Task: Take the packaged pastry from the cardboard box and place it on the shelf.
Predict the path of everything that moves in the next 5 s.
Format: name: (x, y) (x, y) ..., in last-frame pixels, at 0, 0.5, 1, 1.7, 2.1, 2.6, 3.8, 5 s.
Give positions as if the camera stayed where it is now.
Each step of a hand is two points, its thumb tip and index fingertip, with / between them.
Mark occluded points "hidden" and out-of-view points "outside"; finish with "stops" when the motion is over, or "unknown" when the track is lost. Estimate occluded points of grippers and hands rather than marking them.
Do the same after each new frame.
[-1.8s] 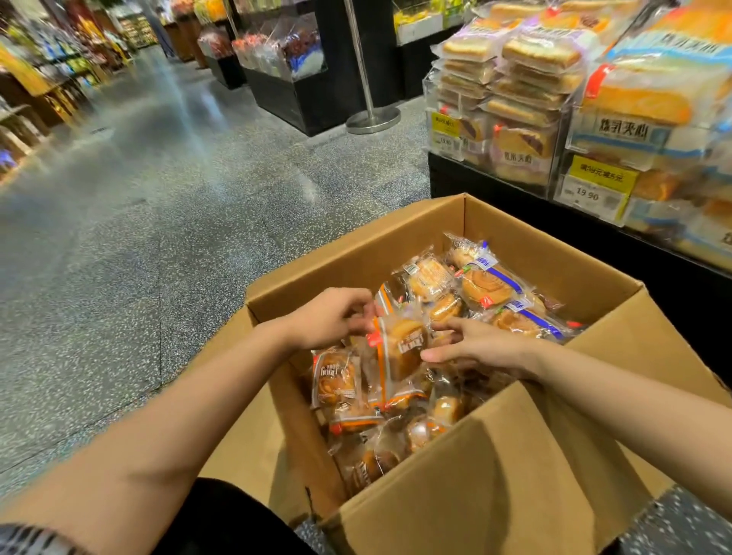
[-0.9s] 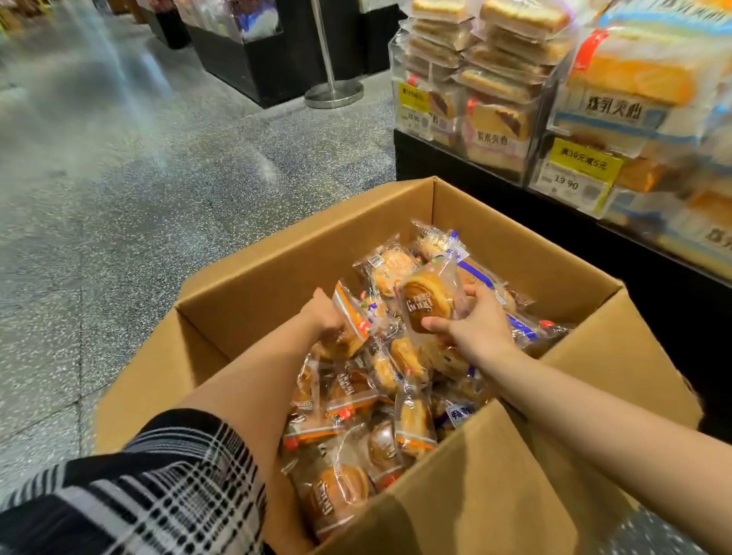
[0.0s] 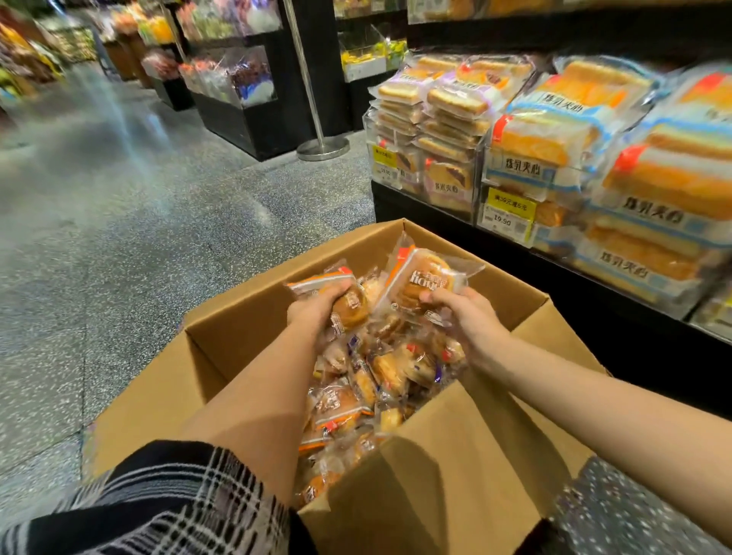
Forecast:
round pastry in clear orange-striped wrapper: (423, 278) (570, 172) outside outside outside hidden outside outside
round pastry in clear orange-striped wrapper: (341, 300) (478, 224) outside outside outside outside outside outside
left hand: (355, 280)/(335, 298) (489, 207)/(498, 204) outside/(691, 189) outside/(721, 216) outside outside outside (678, 350)/(651, 336)
right hand: (417, 297)/(426, 291) (579, 191)/(553, 176) outside outside outside outside outside outside

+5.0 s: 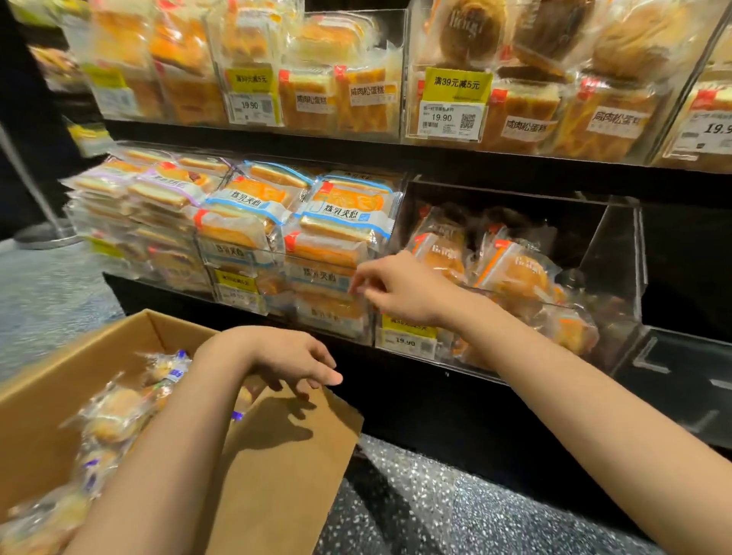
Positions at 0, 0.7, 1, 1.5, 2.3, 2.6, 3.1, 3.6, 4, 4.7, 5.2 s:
brown round pastry in clear orange-striped wrapper: hidden hidden hidden hidden (73, 522) (80, 498) (77, 474) (74, 469) (69, 417) (175, 275) (365, 174)
golden round pastry in clear orange-striped wrapper: hidden hidden outside outside outside outside outside outside outside (167, 325) (306, 239)
left hand: (340, 380)/(336, 371) (93, 507)/(108, 496) outside outside/(30, 553) (81, 472)/(76, 482) outside (157, 550)/outside outside outside (164, 321)/(176, 292) (299, 257)/(278, 240)
right hand: (362, 288)/(350, 295) (172, 442)/(176, 444) (106, 519)/(106, 530) (77, 541)/outside outside/(90, 481) (78, 515)/(103, 464) (89, 475)/(120, 429) (87, 459)/(127, 419) (105, 382)/(104, 395) (221, 237)/(216, 247) (391, 148)/(389, 163)

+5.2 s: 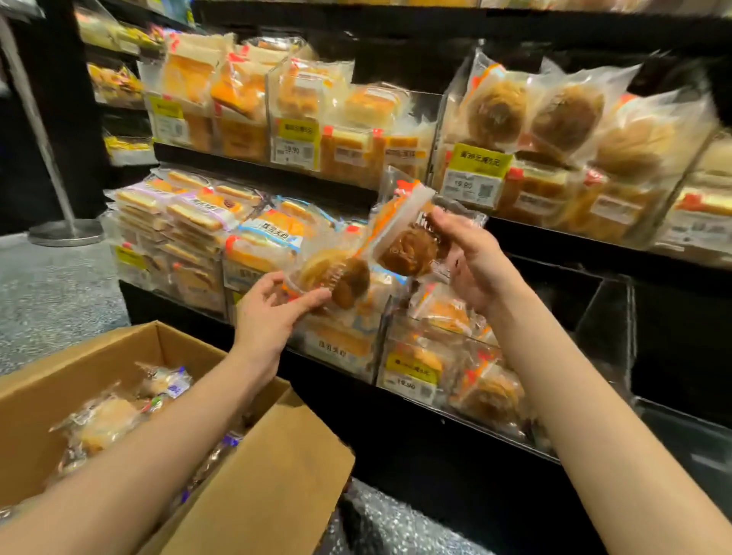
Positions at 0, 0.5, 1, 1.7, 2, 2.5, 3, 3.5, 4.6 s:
brown round pastry in clear orange-striped wrapper: (409, 238) (461, 297) (433, 316) (439, 315) stops
golden round pastry in clear orange-striped wrapper: (335, 278) (372, 269) (381, 274) (387, 280) (388, 279) (389, 278) (404, 265) (529, 320) (521, 345)
left hand: (328, 293)/(307, 274) (346, 249)/(344, 244) (354, 255)/(337, 258) (363, 259)/(348, 258) (362, 259)/(346, 258) (362, 257)/(347, 257) (375, 241)/(360, 244) (523, 291)/(503, 276) (522, 327)/(515, 298)
right hand: (423, 210)/(415, 219) (462, 271)/(479, 278) (430, 302)/(448, 311) (469, 306)/(464, 303) (468, 286)/(467, 273) (451, 272)/(454, 265) (522, 320)/(533, 287) (553, 316)/(554, 297) (537, 281)/(548, 292)

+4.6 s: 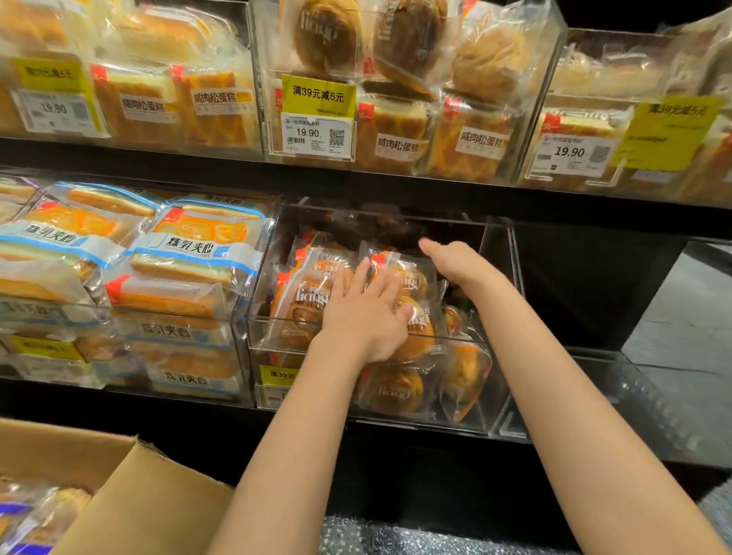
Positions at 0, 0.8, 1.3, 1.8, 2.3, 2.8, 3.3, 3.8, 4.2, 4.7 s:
left hand: (409, 297)/(400, 265) (381, 286)/(388, 256) (101, 398)/(120, 405) outside outside outside outside outside outside outside
right hand: (420, 241)/(436, 250) (410, 246)/(413, 230) (128, 323)/(130, 340) outside outside outside outside outside outside outside

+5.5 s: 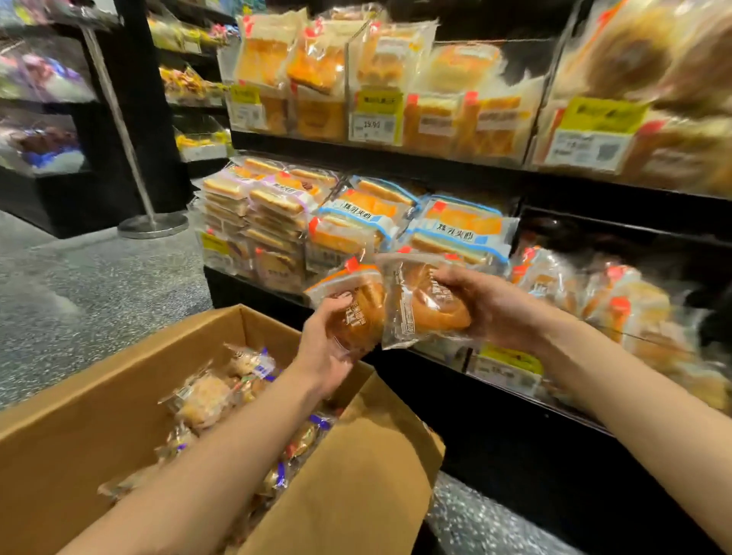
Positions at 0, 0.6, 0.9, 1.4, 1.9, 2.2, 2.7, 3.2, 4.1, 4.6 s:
round pastry in clear orange-striped wrapper: (429, 300) (725, 250) outside (718, 318) outside stops
round pastry in clear orange-striped wrapper: (355, 311) (597, 255) (611, 257) (607, 265) (643, 259) outside outside outside outside outside
left hand: (353, 300)/(367, 294) (596, 270)/(587, 250) (619, 270)/(565, 250) (618, 274)/(551, 248) (645, 290)/(597, 250) (724, 313)/(664, 248) (712, 371)/(685, 309) (698, 371)/(651, 313) (704, 383)/(679, 310) (414, 348)/(413, 352)
right hand: (428, 276)/(415, 278) (724, 268)/(715, 225) outside (722, 305)/(693, 296) (667, 221)/(653, 226) (682, 255)/(670, 239) outside outside (680, 312)/(706, 296) (440, 277)/(431, 292)

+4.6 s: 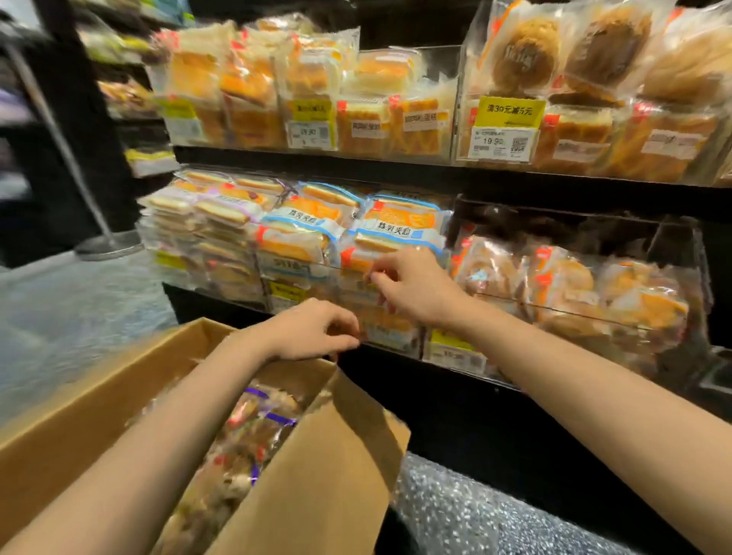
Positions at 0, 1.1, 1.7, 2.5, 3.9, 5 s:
round pastry in clear orange-striped wrapper: hidden outside outside (178, 478) (234, 327) (486, 231)
brown round pastry in clear orange-striped wrapper: hidden outside outside outside (164, 364) (402, 237)
left hand: (357, 343)/(357, 347) outside outside outside (167, 333)/(181, 344) (381, 233)/(352, 236)
right hand: (373, 274)/(368, 289) (128, 533)/(128, 545) outside/(118, 494) (153, 493)/(192, 462) (231, 335)/(233, 340) (495, 214)/(506, 229)

